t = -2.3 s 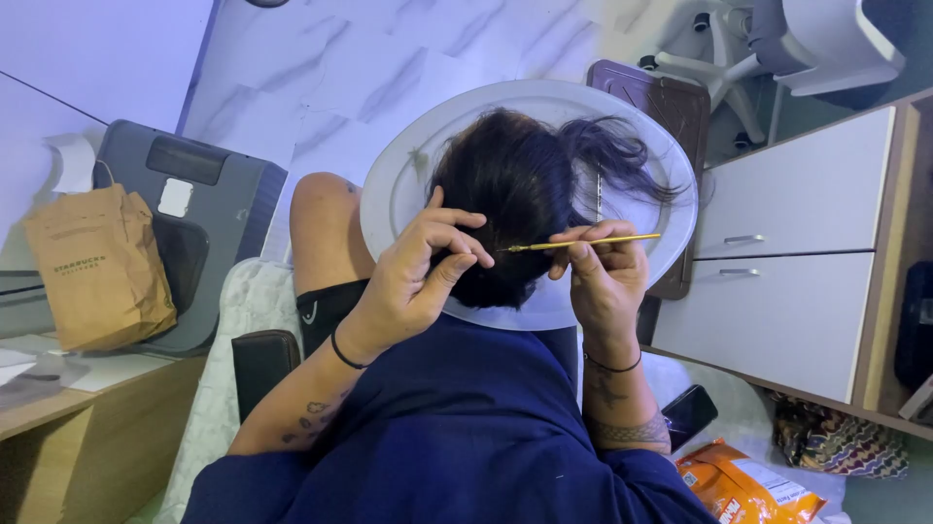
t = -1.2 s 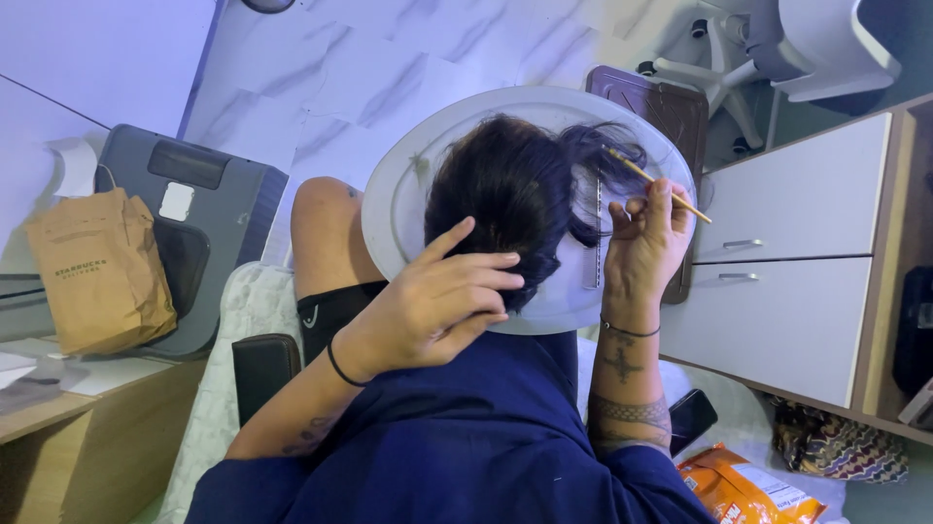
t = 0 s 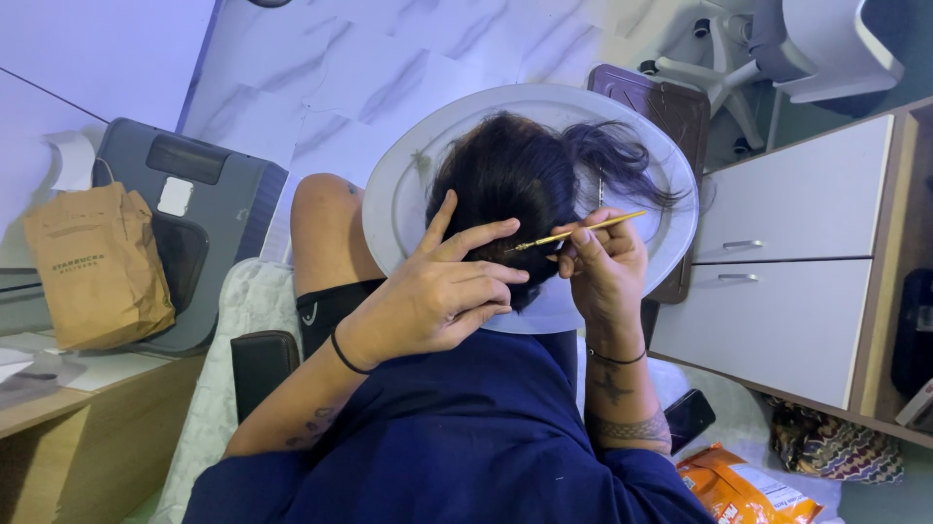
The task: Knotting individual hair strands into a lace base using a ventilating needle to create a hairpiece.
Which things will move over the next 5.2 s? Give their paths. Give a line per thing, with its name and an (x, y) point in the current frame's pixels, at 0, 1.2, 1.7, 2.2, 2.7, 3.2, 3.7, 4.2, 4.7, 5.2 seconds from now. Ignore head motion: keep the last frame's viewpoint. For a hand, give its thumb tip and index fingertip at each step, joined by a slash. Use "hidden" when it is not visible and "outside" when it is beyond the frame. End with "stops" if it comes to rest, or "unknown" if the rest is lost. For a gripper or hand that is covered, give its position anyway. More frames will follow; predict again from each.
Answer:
gold ventilating needle: (579, 230) (577, 235) (589, 236) (582, 243) (594, 241) (670, 177) (663, 188) (592, 253) (585, 256) (580, 241)
left hand: (518, 304)/(505, 306) (478, 268)/(476, 268) (473, 254)/(473, 260) (462, 252)/(462, 259) (466, 256)/(463, 258) (472, 256)/(468, 262) (505, 306)/(498, 305) (517, 304)/(505, 304) stops
right hand: (580, 232)/(591, 224) (574, 236)/(588, 224) (589, 238)/(603, 228) (579, 247)/(598, 238) (594, 239)/(607, 237) (681, 177)/(682, 182) (670, 188)/(670, 193) (588, 257)/(610, 249) (579, 259)/(602, 255) (577, 241)/(592, 235)

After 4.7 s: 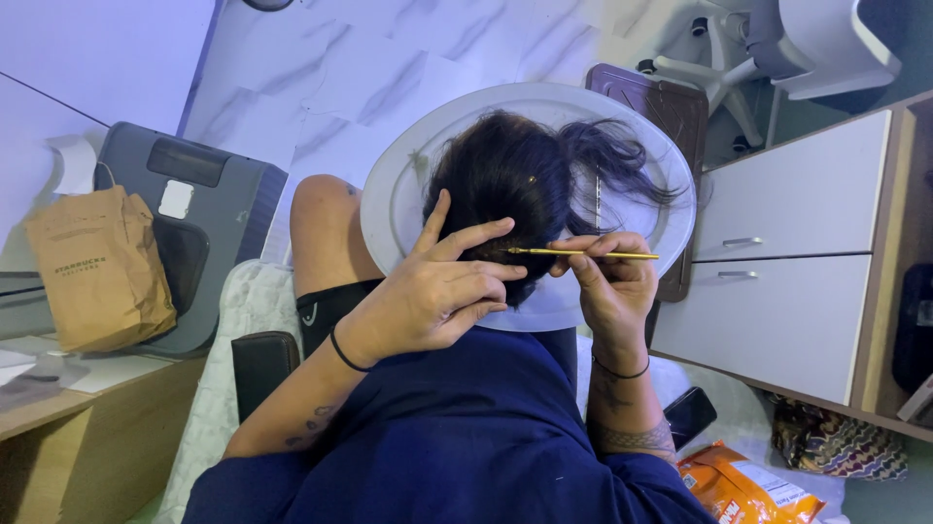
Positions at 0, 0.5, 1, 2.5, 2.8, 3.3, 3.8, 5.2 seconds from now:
gold ventilating needle: (582, 253) (577, 239) (569, 240) (625, 192) (661, 197) (584, 239) (571, 224) (581, 238)
left hand: (512, 302)/(499, 305) (513, 302)/(502, 303) (478, 255)/(472, 252) (470, 257)/(469, 261) (507, 297)/(496, 297) (509, 299)/(499, 296) (509, 299)/(500, 298) (471, 248)/(470, 255)
right hand: (575, 257)/(599, 252) (574, 239)/(589, 233) (570, 243)/(584, 234) (631, 189)/(641, 190) (668, 193)/(668, 195) (579, 241)/(603, 231) (576, 223)/(590, 218) (580, 236)/(600, 228)

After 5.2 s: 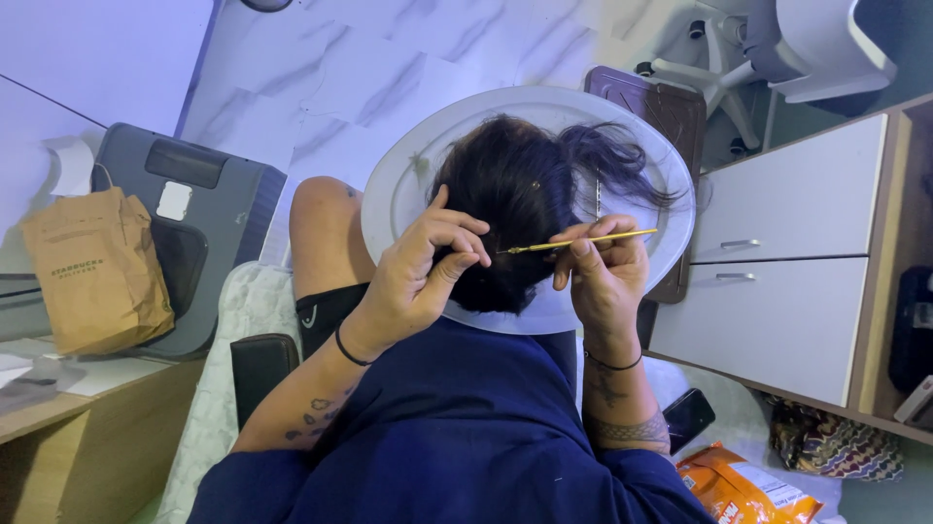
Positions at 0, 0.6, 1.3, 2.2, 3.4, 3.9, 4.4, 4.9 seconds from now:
gold ventilating needle: (582, 240) (590, 219) (625, 170) (588, 236) (570, 224) (581, 222) (585, 229) (586, 235)
left hand: (473, 251)/(471, 258) (469, 251)/(468, 255) (476, 256)/(474, 258) (513, 296)/(501, 295) (469, 240)/(460, 238) (469, 245)/(465, 251) (452, 233)/(453, 240) (452, 236)/(451, 241)
right hand: (580, 239)/(600, 231) (590, 217)/(609, 213) (630, 165)/(644, 168) (583, 237)/(606, 226) (573, 224)/(586, 215) (583, 222)/(600, 213) (591, 227)/(602, 221) (586, 230)/(602, 226)

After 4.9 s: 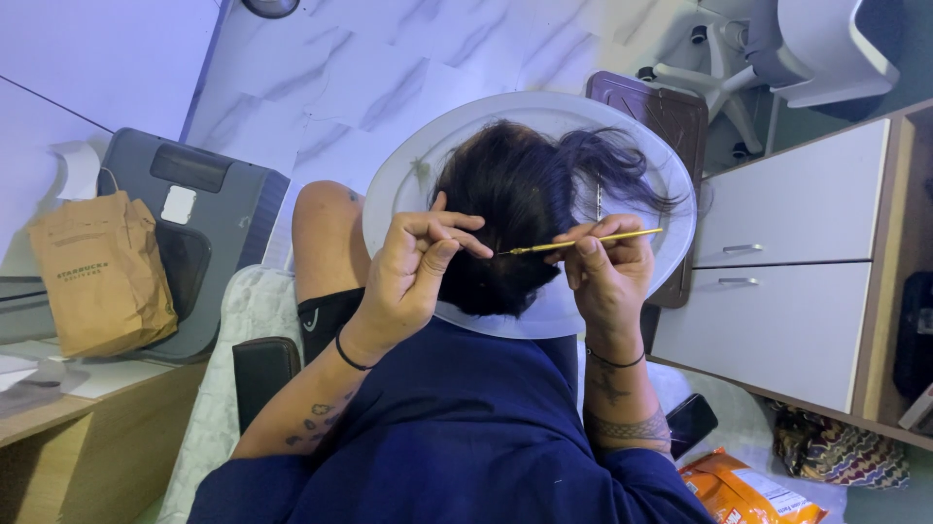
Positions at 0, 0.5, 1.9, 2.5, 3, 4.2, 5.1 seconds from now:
gold ventilating needle: (586, 240) (598, 214) (584, 234) (573, 231) (571, 233) (588, 244) (650, 212)
left hand: (452, 242)/(451, 246) (461, 251)/(459, 256) (517, 307)/(505, 306) (482, 258)/(474, 256) (473, 246)/(463, 244) (466, 247)/(464, 251) (515, 300)/(505, 299)
right hand: (586, 236)/(602, 232) (599, 208)/(616, 209) (589, 232)/(608, 223) (571, 234)/(590, 220) (569, 235)/(587, 222) (589, 241)/(605, 237) (661, 207)/(655, 207)

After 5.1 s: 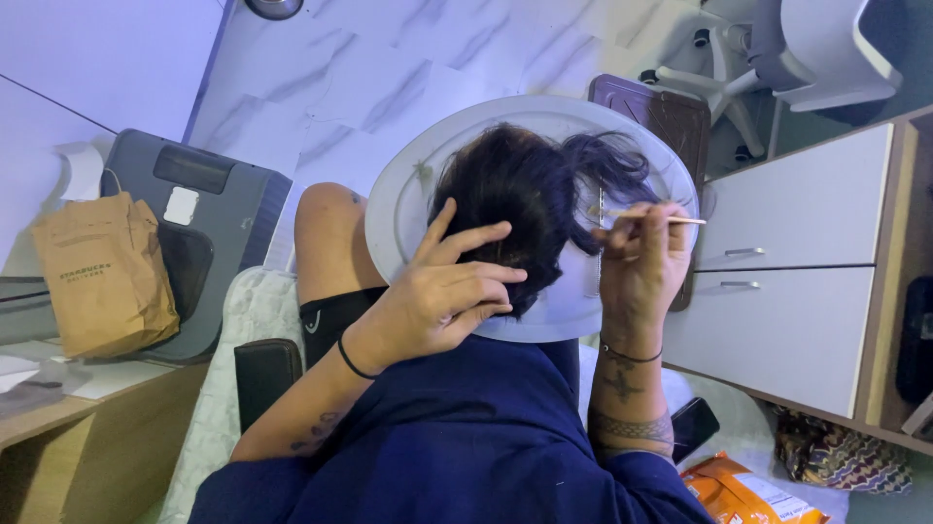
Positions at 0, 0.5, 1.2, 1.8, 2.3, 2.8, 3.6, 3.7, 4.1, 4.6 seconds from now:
gold ventilating needle: (652, 217) (591, 246) (571, 233) (572, 237) (587, 235) (584, 245) (594, 245) (596, 244) (602, 221) (676, 166)
left hand: (516, 305)/(506, 304) (513, 308)/(503, 305) (514, 308)/(505, 306) (464, 242)/(455, 241) (470, 254)/(467, 260) (471, 257)/(467, 263) (475, 260)/(472, 262) (477, 260)/(475, 264) (479, 263)/(475, 268) (484, 267)/(478, 269)
right hand: (663, 211)/(657, 211) (583, 248)/(612, 236) (570, 233)/(586, 226) (569, 240)/(587, 225) (582, 237)/(604, 225) (576, 248)/(600, 236) (588, 240)/(606, 238) (590, 240)/(608, 238) (600, 217)/(618, 217) (676, 157)/(678, 166)

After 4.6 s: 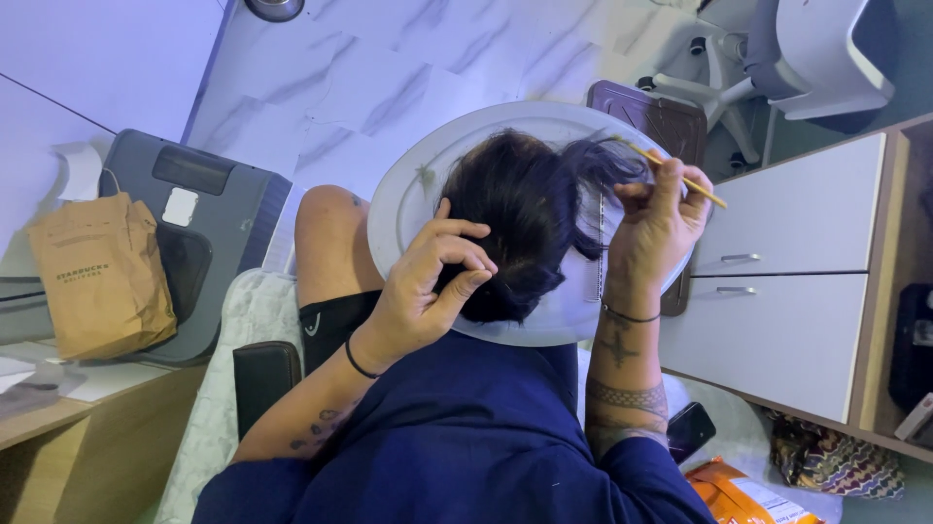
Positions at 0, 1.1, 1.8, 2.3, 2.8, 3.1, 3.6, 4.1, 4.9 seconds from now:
gold ventilating needle: (676, 173) (592, 260) (589, 259) (573, 244) (572, 246) (572, 246) (585, 244) (581, 255) (591, 236)
left hand: (488, 271)/(482, 273) (515, 318)/(504, 315) (513, 319)/(502, 318) (515, 317)/(504, 317) (480, 255)/(472, 253) (460, 257)/(456, 257) (471, 262)/(468, 268) (476, 267)/(474, 271) (482, 267)/(477, 270)
right hand: (677, 164)/(678, 173) (589, 262)/(610, 250) (585, 262)/(608, 256) (574, 242)/(589, 237) (572, 248)/(590, 236) (573, 247)/(589, 236) (584, 248)/(606, 238) (577, 257)/(602, 250) (590, 234)/(608, 233)

